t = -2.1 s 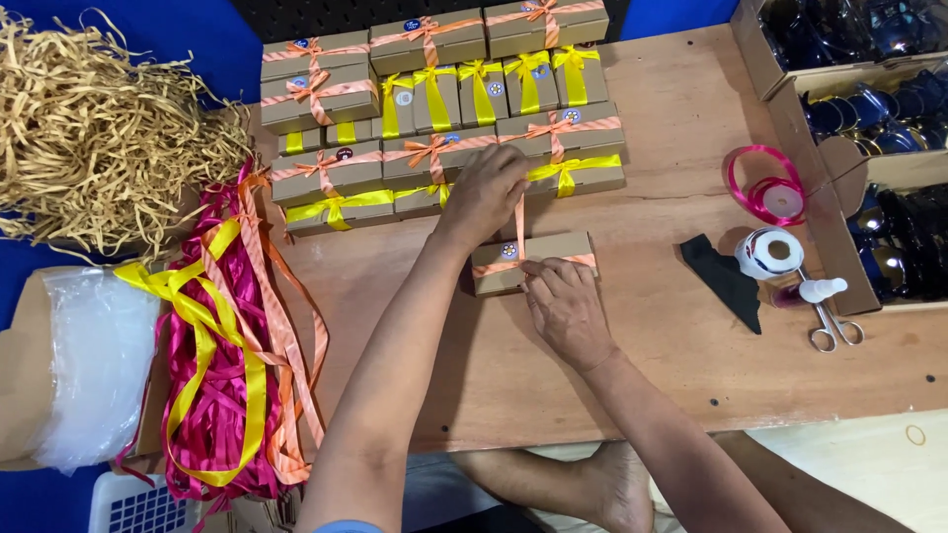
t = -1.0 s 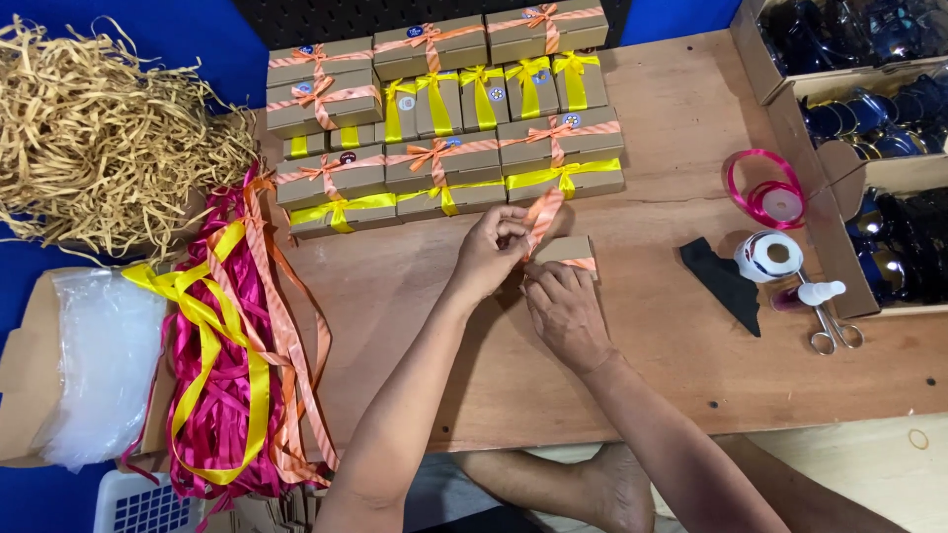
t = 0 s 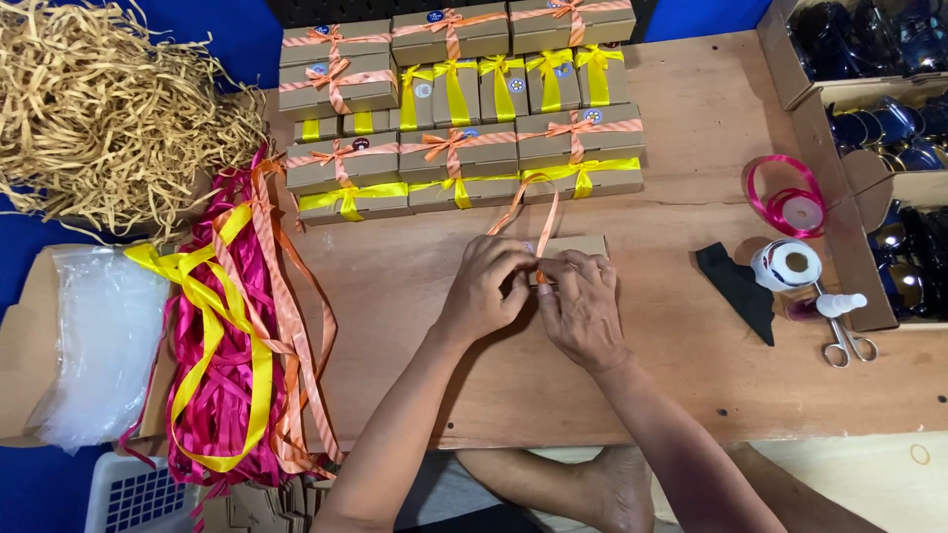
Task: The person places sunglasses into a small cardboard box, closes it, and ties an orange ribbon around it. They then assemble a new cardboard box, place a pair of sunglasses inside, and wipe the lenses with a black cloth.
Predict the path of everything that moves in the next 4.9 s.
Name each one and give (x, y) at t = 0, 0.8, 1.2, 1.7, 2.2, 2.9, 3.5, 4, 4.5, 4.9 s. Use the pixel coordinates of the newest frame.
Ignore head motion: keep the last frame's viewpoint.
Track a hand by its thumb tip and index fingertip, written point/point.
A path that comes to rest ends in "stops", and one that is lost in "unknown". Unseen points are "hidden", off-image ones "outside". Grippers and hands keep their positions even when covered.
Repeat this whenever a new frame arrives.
small cardboard gift box with sticker: (548, 265) (542, 271) (540, 267) (542, 268) (542, 270) (543, 269) (550, 273) (561, 281) (565, 278) (527, 245)
orange striped ribbon: (542, 259) (533, 264) (536, 258) (538, 257) (538, 257) (541, 256) (548, 261) (560, 272) (560, 281) (524, 256)
left hand: (526, 275)/(536, 265) (536, 292)/(526, 289) (538, 294)/(527, 288) (539, 297)/(527, 291) (537, 297)/(526, 291) (541, 304)/(528, 289) (544, 306)/(534, 301) (550, 315)/(543, 308) (543, 315)/(543, 304) (517, 279)/(509, 265)
right hand: (542, 283)/(539, 271) (543, 260)/(526, 248) (542, 237)/(550, 231) (547, 205)/(559, 197) (550, 239)/(550, 233) (554, 231)/(558, 227) (557, 235)/(554, 228) (574, 243)/(574, 238) (587, 230)/(567, 231) (560, 286)/(564, 269)

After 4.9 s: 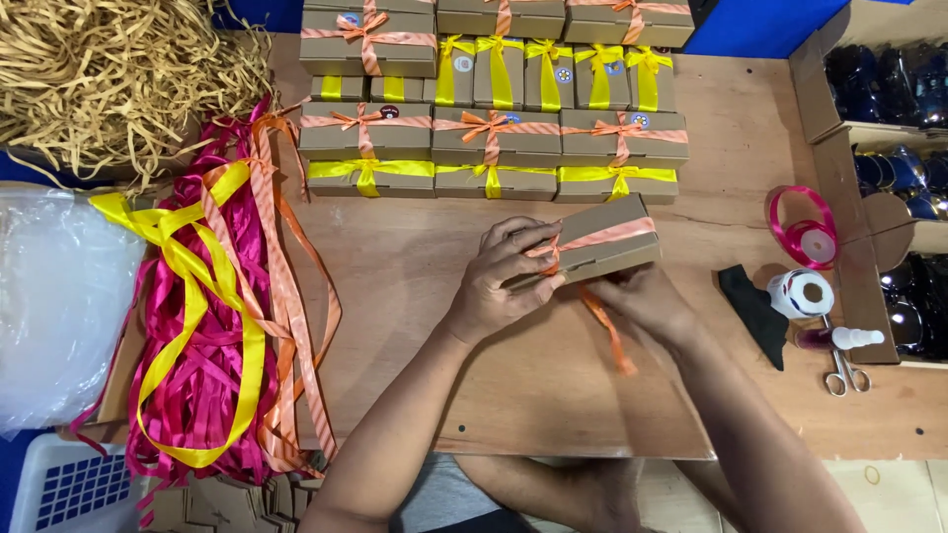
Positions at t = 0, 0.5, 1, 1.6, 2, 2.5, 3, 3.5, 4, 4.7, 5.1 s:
small cardboard gift box with sticker: (581, 246) (587, 270) (585, 285) (587, 281) (590, 281) (593, 285) (593, 285) (592, 285) (589, 287) (595, 293) (595, 293)
orange striped ribbon: (560, 255) (574, 293) (578, 297) (589, 286) (593, 283) (595, 284) (592, 284) (588, 287) (584, 287) (589, 292) (589, 293)
left hand: (563, 280)/(559, 265) (573, 298)/(569, 287) (577, 312)/(569, 302) (578, 305)/(567, 306) (581, 299)/(573, 305) (577, 295)/(572, 305) (581, 300)/(573, 310) (581, 304)/(570, 312) (585, 307)/(579, 311) (581, 291)/(574, 291) (578, 294)/(590, 291)
right hand: (586, 288)/(587, 270) (572, 342)/(573, 330) (580, 343)/(576, 343) (611, 275)/(606, 278) (622, 280)/(613, 275) (621, 285)/(617, 276) (605, 277)/(603, 269) (585, 263)/(576, 254) (574, 250)/(569, 246) (620, 293)/(616, 298) (608, 311)/(605, 294)

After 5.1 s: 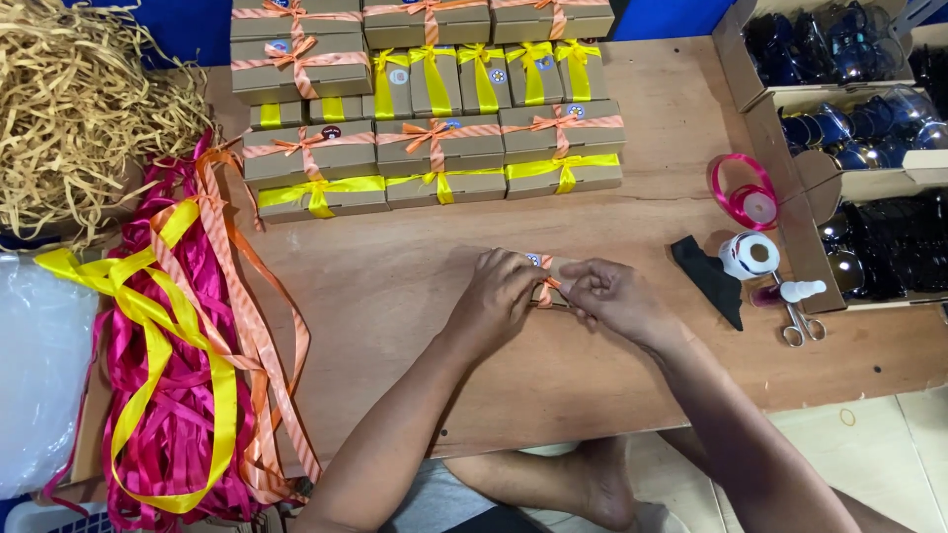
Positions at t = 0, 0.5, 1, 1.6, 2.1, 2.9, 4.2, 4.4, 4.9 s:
small cardboard gift box with sticker: (551, 280) (544, 278) (545, 279) (564, 319) stops
orange striped ribbon: (547, 281) (542, 277) (539, 278) (552, 310) (545, 309) (551, 312) (544, 322) stops
left hand: (535, 283)/(545, 279) (536, 276)/(529, 275) (535, 276)/(522, 279) (544, 314)/(533, 318) (538, 313)/(531, 316) (538, 309)/(531, 302) (529, 321)/(517, 311) (530, 322)/(517, 312) (534, 331)/(527, 318)
right hand: (569, 296)/(564, 280) (563, 267)/(560, 276) (553, 278)/(557, 281) (556, 338)/(556, 336) (553, 333)/(556, 317) (562, 325)/(563, 310) (558, 327)/(548, 306) (560, 325)/(550, 305) (559, 326)/(559, 317)

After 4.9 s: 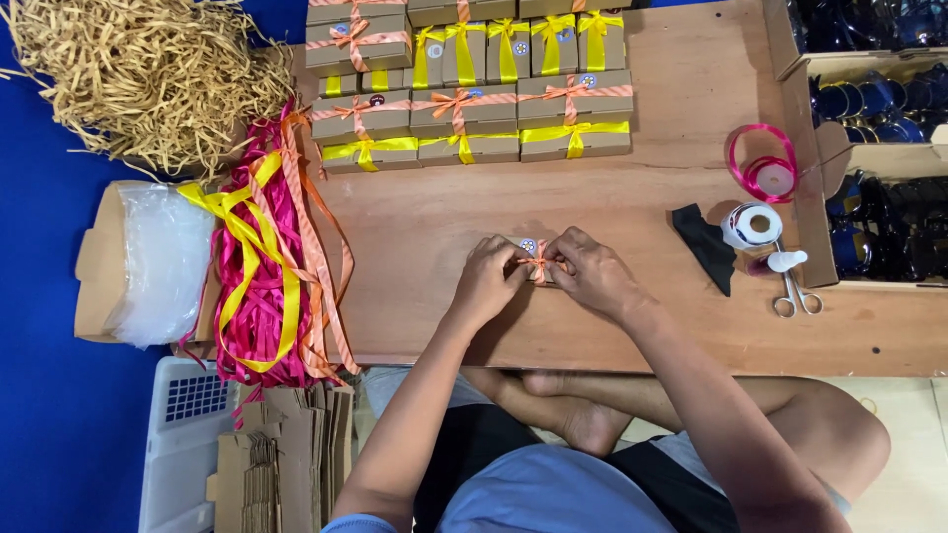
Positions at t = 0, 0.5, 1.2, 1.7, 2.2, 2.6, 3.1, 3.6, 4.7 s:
small cardboard gift box with sticker: (545, 261) (543, 261) (542, 261) (544, 259) (548, 258) (543, 256) (539, 264) (527, 239) (518, 233)
orange striped ribbon: (539, 262) (539, 261) (541, 262) (543, 260) (544, 259) (539, 257) (532, 263) (526, 242) (522, 232)
left hand: (530, 271)/(526, 259) (532, 263)/(525, 261) (534, 262)/(526, 258) (535, 257)/(528, 256) (503, 265)/(493, 267) (494, 261)/(491, 259) (486, 262)/(487, 256) (485, 263)/(475, 243) (479, 262)/(466, 235)
right hand: (552, 268)/(553, 260) (552, 266)/(557, 263) (552, 267)/(556, 263) (556, 266)/(559, 260) (595, 281)/(607, 263) (606, 281)/(602, 236) (595, 281)/(596, 247) (559, 267)/(589, 209) (548, 267)/(569, 211)

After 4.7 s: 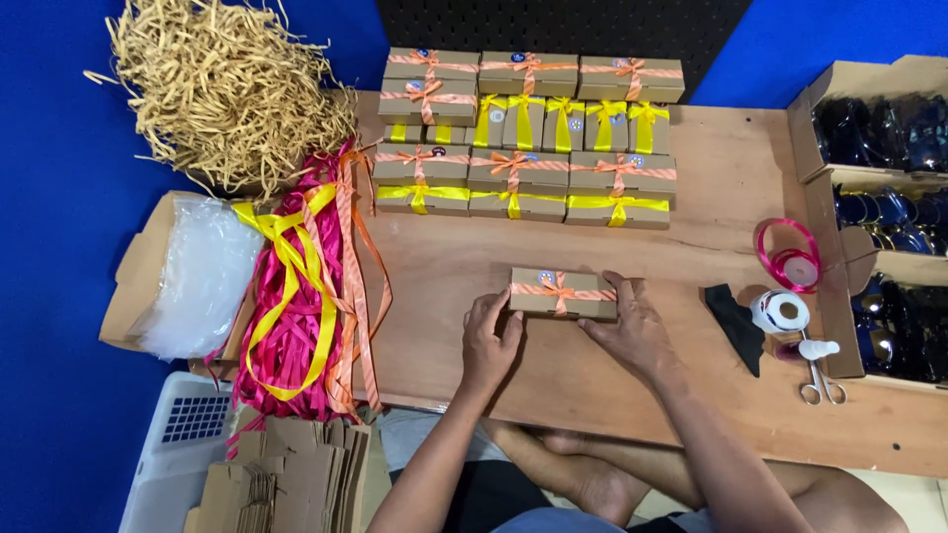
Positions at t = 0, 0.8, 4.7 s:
small cardboard gift box with sticker: (563, 293) (538, 116) hidden
orange striped ribbon: (561, 292) (536, 113) hidden
left hand: (520, 316)/(511, 289) (518, 309)/(508, 288) outside
right hand: (582, 328)/(604, 276) (562, 151)/(580, 95) unknown

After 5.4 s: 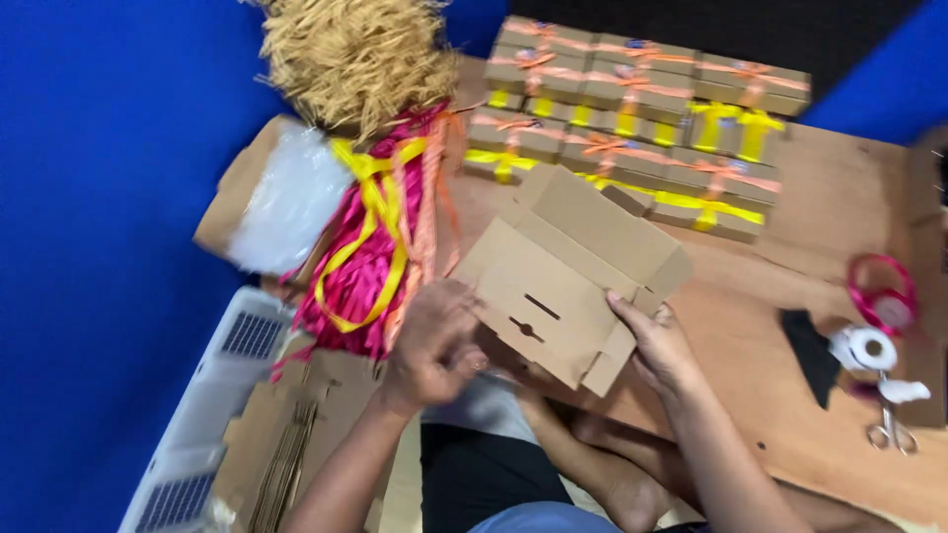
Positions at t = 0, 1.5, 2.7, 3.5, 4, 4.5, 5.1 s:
foldable cardboard box blank: (570, 277) (631, 343) (634, 362) (638, 368) (639, 375) (635, 374) (641, 268)
left hand: (482, 355)/(473, 313) (587, 304)/(575, 283) (606, 298)/(603, 291) (605, 316)/(601, 306) (634, 332)/(632, 323) (638, 329)/(639, 325) (607, 296)/(584, 286)
right hand: (613, 295)/(614, 291) (703, 322)/(686, 298) (685, 328)/(702, 312) (687, 343)/(685, 324) (662, 341)/(669, 327) (654, 331)/(666, 333) (655, 353)/(685, 343)

